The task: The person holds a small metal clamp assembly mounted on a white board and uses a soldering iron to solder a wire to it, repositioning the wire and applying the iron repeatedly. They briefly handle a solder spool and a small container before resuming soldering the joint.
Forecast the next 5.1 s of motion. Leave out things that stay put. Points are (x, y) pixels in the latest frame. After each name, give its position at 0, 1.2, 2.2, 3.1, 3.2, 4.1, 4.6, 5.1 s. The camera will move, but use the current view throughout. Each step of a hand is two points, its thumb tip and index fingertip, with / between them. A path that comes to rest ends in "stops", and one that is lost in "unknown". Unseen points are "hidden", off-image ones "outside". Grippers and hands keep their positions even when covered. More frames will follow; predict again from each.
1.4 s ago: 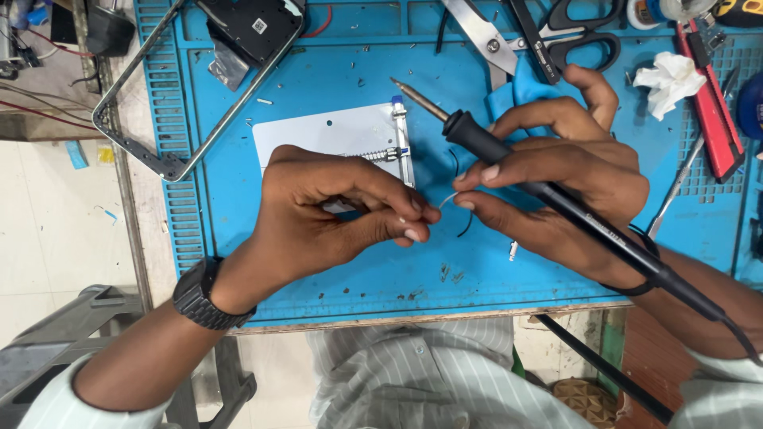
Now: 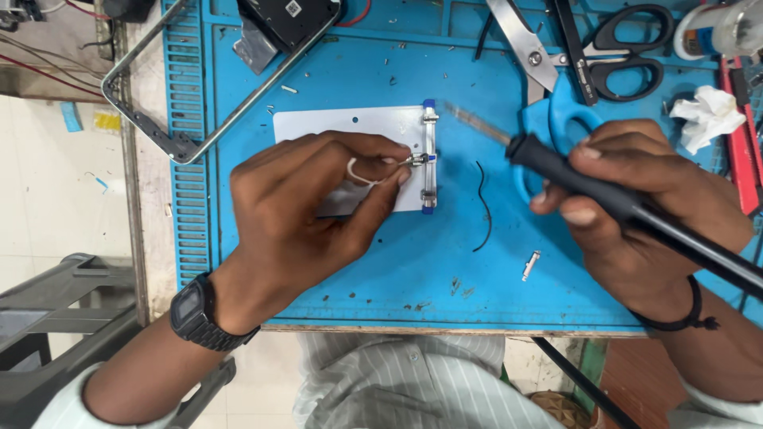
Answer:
black soldering iron: (620, 205) (581, 206) (586, 185) (587, 244) (590, 235) (591, 237) (602, 230) (599, 227)
short white wire: (354, 178) (345, 161) (348, 158) (349, 150) stops
left hand: (393, 169)/(373, 178) (387, 160)/(373, 163) (389, 161)/(375, 160) (391, 153)/(378, 151) (392, 153)/(378, 152) (393, 152)/(376, 154) (395, 157)/(378, 152) (390, 158)/(374, 158)
right hand: (562, 196)/(584, 158) (527, 188)/(535, 164) (540, 179)/(539, 160) (496, 211)/(518, 191) (501, 209)/(524, 186) (506, 211)/(523, 193) (521, 205)/(541, 182) (518, 210)/(536, 184)

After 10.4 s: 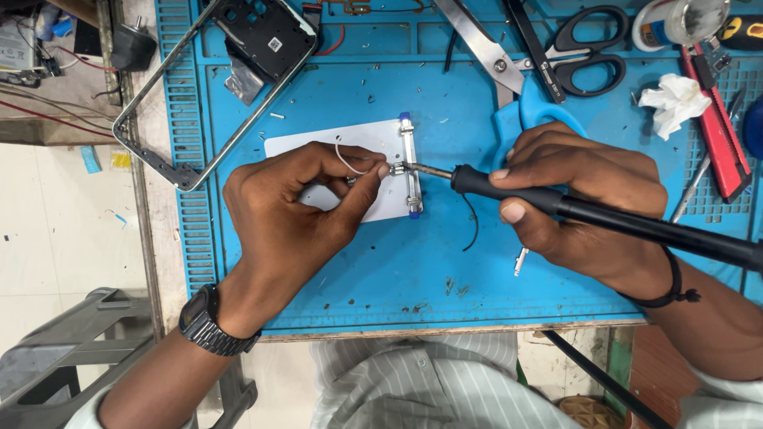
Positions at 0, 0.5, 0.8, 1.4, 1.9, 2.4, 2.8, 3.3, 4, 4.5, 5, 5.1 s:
black soldering iron: (570, 207) (568, 206) (566, 211) (571, 214) (568, 218) (568, 226) (574, 220) (569, 205) (567, 211) (562, 225) (580, 215) (572, 217)
right hand: (497, 200)/(507, 174) (493, 199)/(504, 175) (491, 204)/(503, 181) (496, 200)/(507, 184) (491, 206)/(495, 188) (498, 213)/(494, 198) (500, 209)/(504, 188) (498, 200)/(509, 171) (496, 204)/(505, 179) (488, 211)/(498, 191) (507, 204)/(518, 182) (504, 208)/(514, 189)

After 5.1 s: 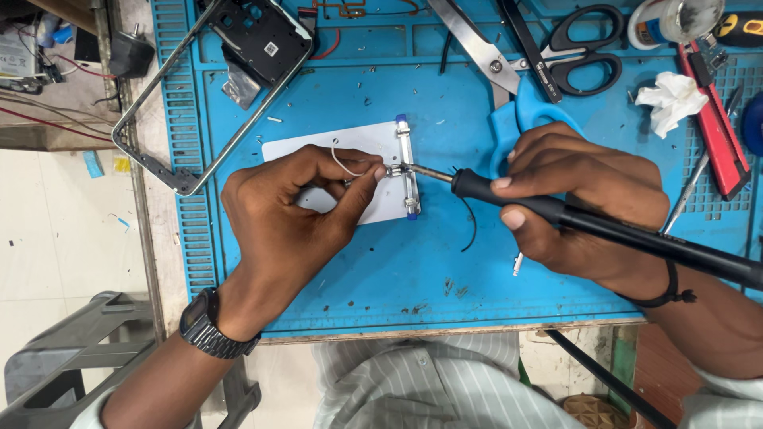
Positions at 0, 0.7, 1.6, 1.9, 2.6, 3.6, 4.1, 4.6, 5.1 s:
black soldering iron: (570, 217) (561, 222) (564, 226) (565, 225) (560, 225) (554, 238) (556, 235) (560, 225) (564, 222)
right hand: (502, 209)/(511, 189) (483, 208)/(496, 190) (487, 208)/(502, 190) (490, 207)/(504, 189) (485, 209)/(498, 191) (473, 216)/(485, 199) (479, 212)/(490, 195) (482, 211)/(496, 193) (486, 208)/(500, 187)

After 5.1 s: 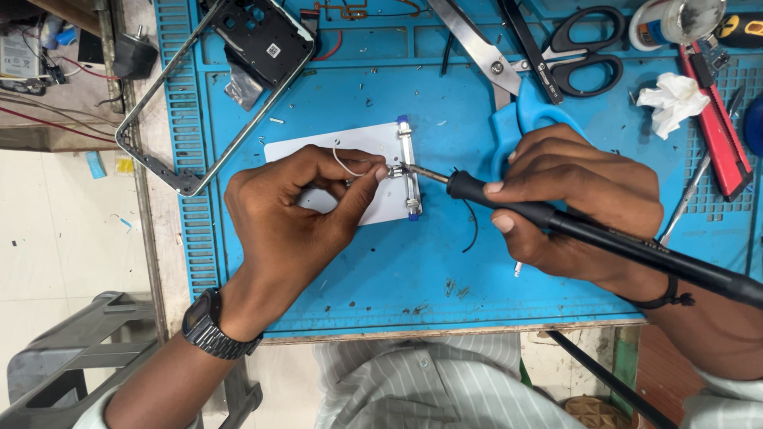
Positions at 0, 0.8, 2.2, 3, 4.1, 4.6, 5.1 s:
black soldering iron: (565, 223) (562, 221) (570, 205) (565, 207) (570, 198) (566, 205) (563, 212)
right hand: (487, 208)/(501, 188) (487, 209)/(499, 188) (502, 202)/(509, 173) (495, 203)/(505, 176) (502, 190)/(508, 167) (496, 199)/(505, 174) (492, 205)/(501, 183)

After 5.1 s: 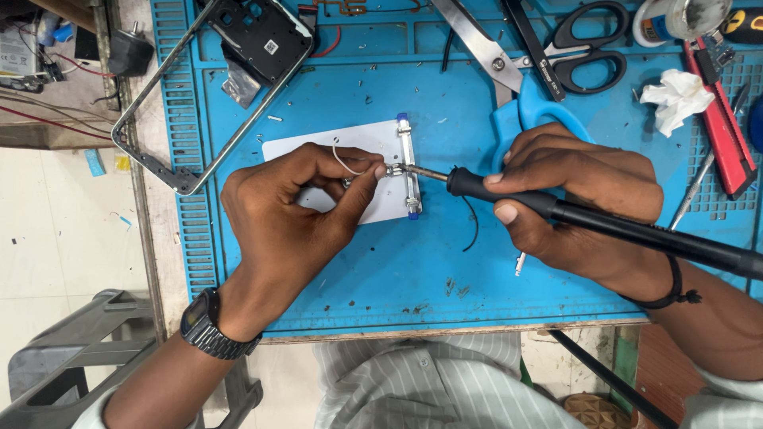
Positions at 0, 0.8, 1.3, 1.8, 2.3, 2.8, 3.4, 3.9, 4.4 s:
black soldering iron: (565, 211) (572, 206) (571, 207) (563, 220) (560, 224) (563, 220) (568, 216) (625, 218) outside
short white wire: (342, 164) (341, 165) (340, 165) (341, 164) (336, 163) (328, 147) hidden hidden hidden
left hand: (374, 168)/(355, 175) (374, 168)/(355, 175) (372, 169)/(354, 175) (374, 169)/(352, 177) (376, 171)/(352, 170) (383, 180)/(343, 122) (376, 173)/(347, 134) (328, 160)/(294, 138) (429, 207)/(423, 179)
right hand: (493, 204)/(502, 181) (502, 200)/(511, 173) (501, 200)/(510, 174) (489, 209)/(500, 189) (486, 209)/(496, 191) (490, 209)/(499, 189) (498, 208)/(509, 185) (531, 196)/(542, 175) outside

